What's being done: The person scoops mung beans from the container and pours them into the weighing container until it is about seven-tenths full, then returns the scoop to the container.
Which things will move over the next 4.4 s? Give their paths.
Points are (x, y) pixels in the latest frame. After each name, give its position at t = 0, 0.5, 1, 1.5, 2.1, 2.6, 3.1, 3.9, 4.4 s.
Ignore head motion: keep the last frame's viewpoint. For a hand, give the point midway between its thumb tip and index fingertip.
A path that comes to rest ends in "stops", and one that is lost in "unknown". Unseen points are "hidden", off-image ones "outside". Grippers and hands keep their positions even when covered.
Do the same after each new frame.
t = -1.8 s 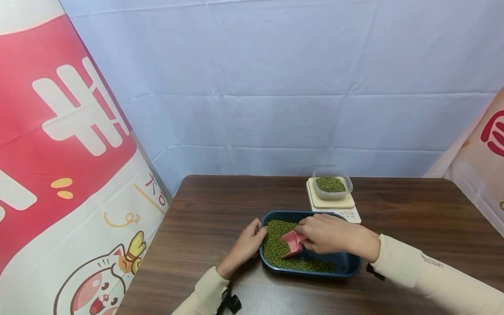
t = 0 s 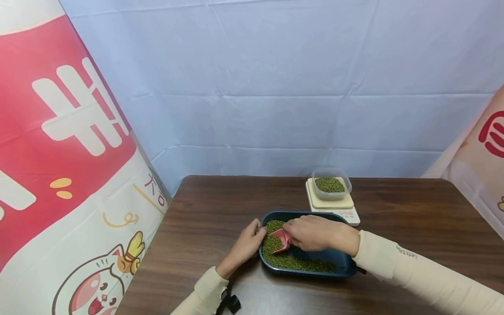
pink plastic scoop: (280, 240) (281, 240) (281, 240) (282, 240) (284, 237) (290, 233) (294, 230) (303, 228) (310, 224)
right hand: (296, 239) (296, 239) (298, 239) (300, 240) (303, 237) (311, 236) (315, 233) (326, 230) (332, 226)

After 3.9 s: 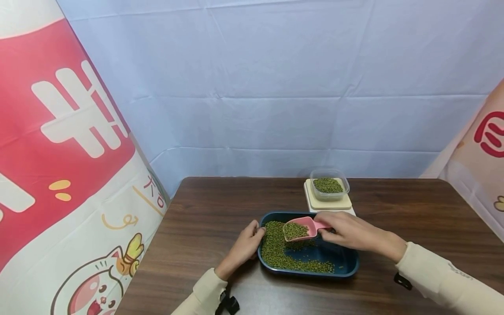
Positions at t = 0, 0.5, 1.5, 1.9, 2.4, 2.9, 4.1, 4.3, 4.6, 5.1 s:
pink plastic scoop: (302, 228) (308, 224) (317, 212) (322, 205) (326, 196) (330, 190) (335, 182) (336, 181) stops
right hand: (324, 230) (330, 226) (337, 213) (342, 207) (346, 200) (350, 195) (357, 188) stops

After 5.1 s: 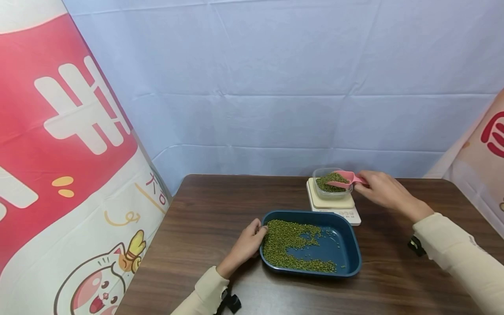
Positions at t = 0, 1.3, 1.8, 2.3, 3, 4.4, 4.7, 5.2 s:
pink plastic scoop: (343, 179) (347, 178) (349, 177) (352, 175) (350, 176) (335, 208) (335, 216) (334, 225)
right hand: (363, 185) (367, 182) (369, 180) (372, 178) (371, 178) (359, 209) (357, 217) (356, 226)

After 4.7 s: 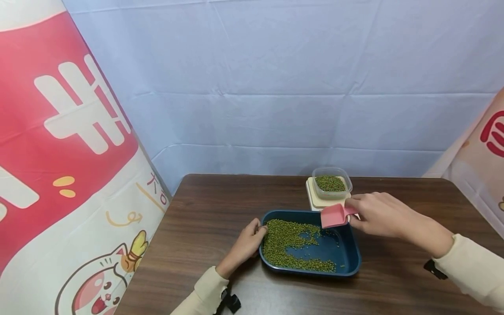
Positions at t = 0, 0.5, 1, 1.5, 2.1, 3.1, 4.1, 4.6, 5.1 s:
pink plastic scoop: (334, 216) (333, 225) (331, 227) (326, 228) (317, 226) (305, 224) (292, 226) (288, 226) (283, 226)
right hand: (356, 217) (355, 225) (352, 228) (346, 228) (337, 226) (324, 224) (309, 226) (305, 226) (299, 226)

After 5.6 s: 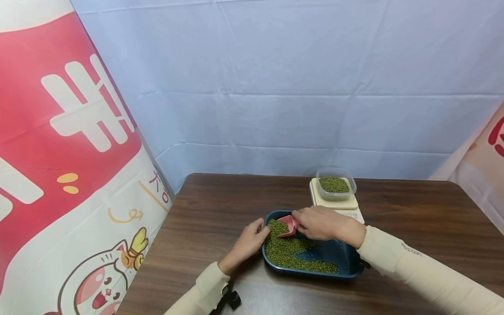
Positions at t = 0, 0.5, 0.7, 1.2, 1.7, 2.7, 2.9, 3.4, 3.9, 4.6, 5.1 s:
pink plastic scoop: (287, 226) (286, 227) (286, 227) (285, 226) (286, 225) (292, 224) (293, 224) (295, 222) (299, 220) (306, 217) (311, 213)
right hand: (303, 226) (303, 226) (304, 227) (304, 226) (307, 225) (313, 225) (314, 225) (317, 223) (322, 223) (330, 220) (335, 217)

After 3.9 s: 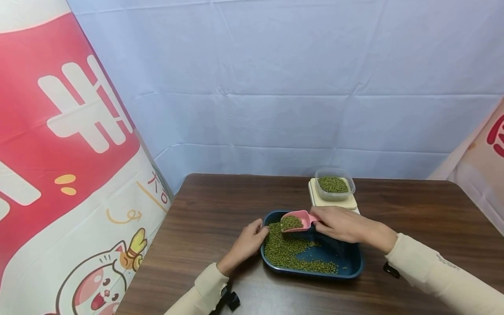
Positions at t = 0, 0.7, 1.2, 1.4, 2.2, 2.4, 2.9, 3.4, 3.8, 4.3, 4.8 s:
pink plastic scoop: (298, 220) (305, 217) (310, 213) (313, 211) (318, 203) (320, 201) (325, 195) (332, 189) (339, 184) (348, 180) (350, 181)
right hand: (320, 223) (328, 220) (334, 217) (336, 215) (339, 206) (342, 205) (347, 200) (356, 194) (362, 190) (371, 186) (370, 184)

